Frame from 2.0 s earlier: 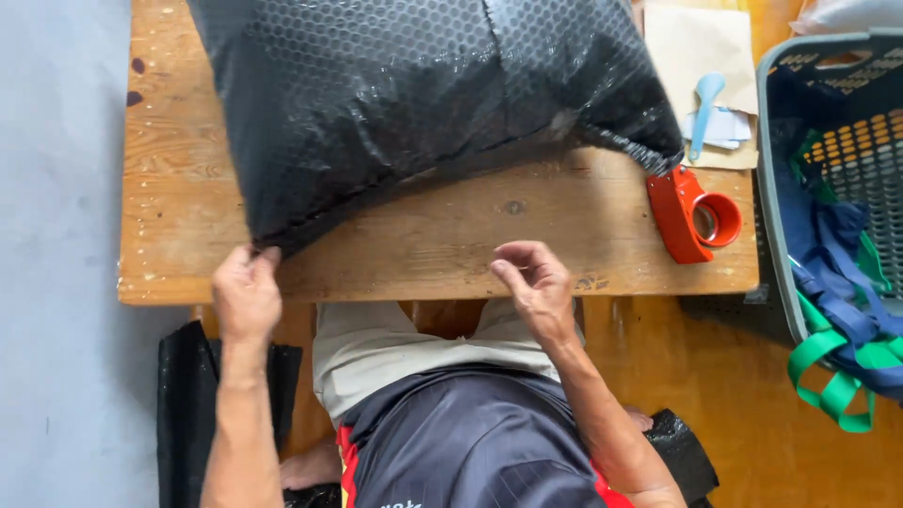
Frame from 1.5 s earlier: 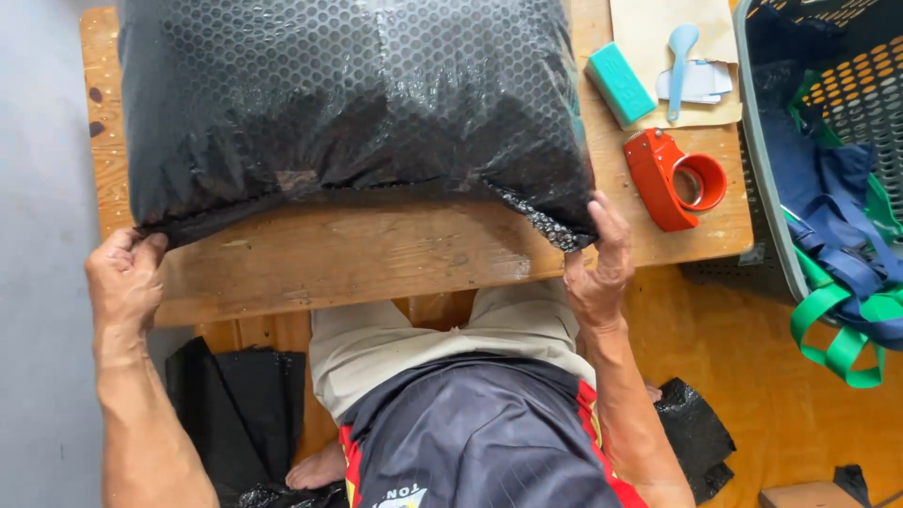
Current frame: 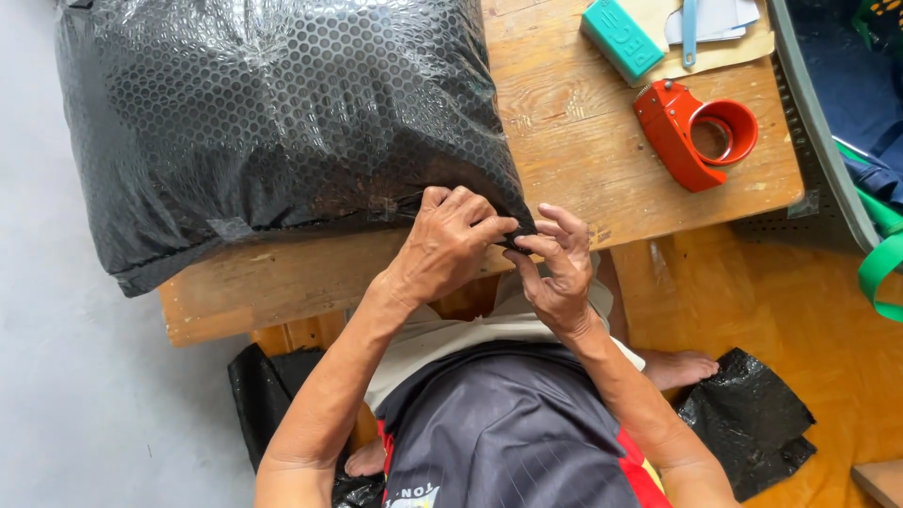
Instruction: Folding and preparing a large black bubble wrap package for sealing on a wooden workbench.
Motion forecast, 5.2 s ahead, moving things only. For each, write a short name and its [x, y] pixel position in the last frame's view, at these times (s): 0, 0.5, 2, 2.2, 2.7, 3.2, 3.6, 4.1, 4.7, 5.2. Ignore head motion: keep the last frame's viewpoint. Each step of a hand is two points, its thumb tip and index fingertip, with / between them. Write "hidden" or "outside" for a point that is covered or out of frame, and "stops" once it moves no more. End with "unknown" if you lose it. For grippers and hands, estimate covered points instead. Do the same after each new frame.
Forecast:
large black bubble wrap package: [286, 102] [288, 102] [323, 104] [337, 97] [343, 95] [290, 109] [279, 111] stops
small piece of clear tape: [804, 203] [804, 203] [804, 203] [804, 203] [813, 204] [568, 256] [519, 250] [518, 238] [519, 228] [526, 227]
left hand: [505, 226]/[505, 229] [505, 234]/[498, 237] [522, 228]/[506, 226] [518, 234]/[506, 232] [524, 232]/[513, 231] [530, 225]/[526, 230] [529, 222]/[527, 229] [499, 215]/[510, 224] [519, 230]/[522, 228] [518, 226]/[521, 230]
right hand: [508, 249]/[520, 238] [510, 245]/[523, 238] [643, 216]/[632, 221] [792, 237]/[772, 241] [817, 199]/[818, 211] [577, 267]/[575, 244] [515, 257]/[521, 243] [518, 245]/[530, 230] [517, 236]/[528, 225] [519, 236]/[560, 207]

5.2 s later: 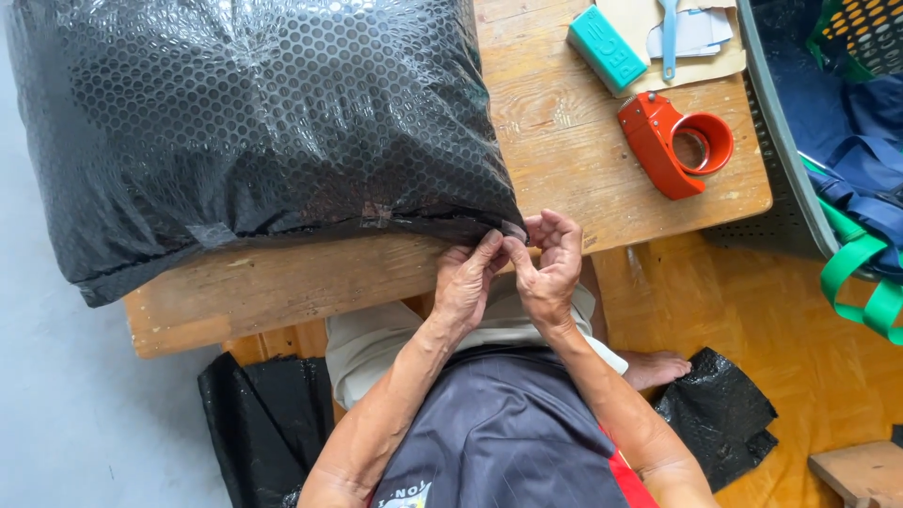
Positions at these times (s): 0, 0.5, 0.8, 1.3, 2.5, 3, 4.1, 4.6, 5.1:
right hand: [505, 240]/[545, 211] [510, 227]/[520, 218] [526, 215]/[529, 215] [531, 239]/[548, 221] [508, 235]/[538, 223] [510, 239]/[548, 223] [519, 208]/[513, 221] [518, 215]/[507, 214] [515, 220]/[517, 220]

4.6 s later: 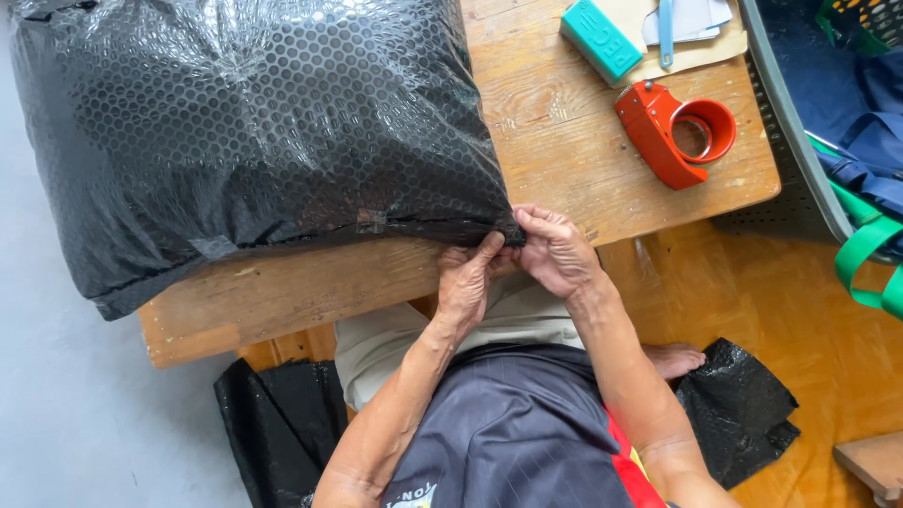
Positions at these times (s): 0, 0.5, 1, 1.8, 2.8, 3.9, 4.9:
large black bubble wrap package: [254, 119] [257, 118] [254, 115] [258, 123] [278, 141] [216, 147] [300, 175]
left hand: [503, 233]/[503, 235] [504, 234]/[502, 233] [484, 224]/[500, 241] [481, 229]/[488, 262] [307, 277]/[330, 259] [146, 229]/[79, 208] [167, 293]/[130, 215]
right hand: [515, 213]/[504, 212] [510, 218]/[513, 218] [490, 224]/[510, 216] [493, 240]/[515, 199] [540, 214]/[541, 203] [229, 20]/outside [537, 92]/[516, 75]

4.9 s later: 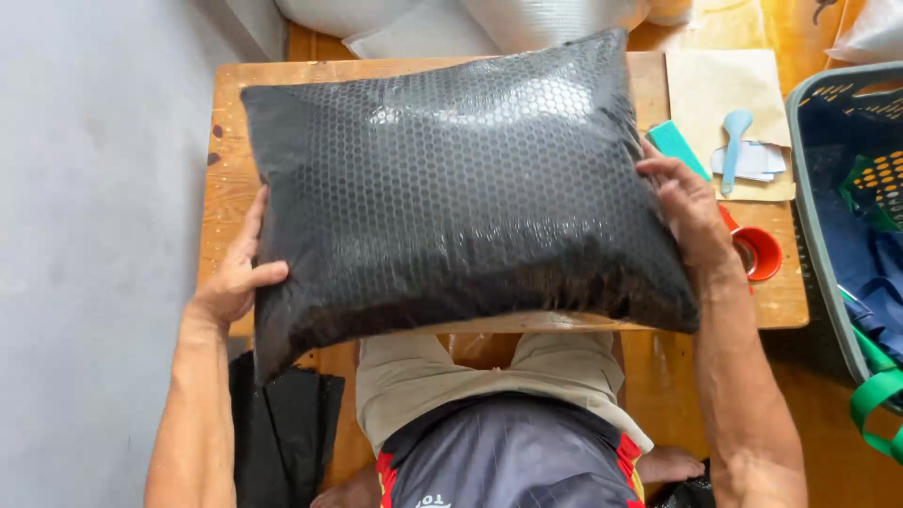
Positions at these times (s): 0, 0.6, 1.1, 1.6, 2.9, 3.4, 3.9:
large black bubble wrap package: [459, 198] [455, 199] [442, 199] [586, 296] hidden outside hidden
left hand: [284, 265]/[267, 188] [354, 306]/[301, 204] [231, 283]/[240, 280] unknown
right hand: [666, 187]/[640, 169] [571, 275]/[605, 185] [643, 212]/[625, 222] [854, 489]/[850, 461] unknown

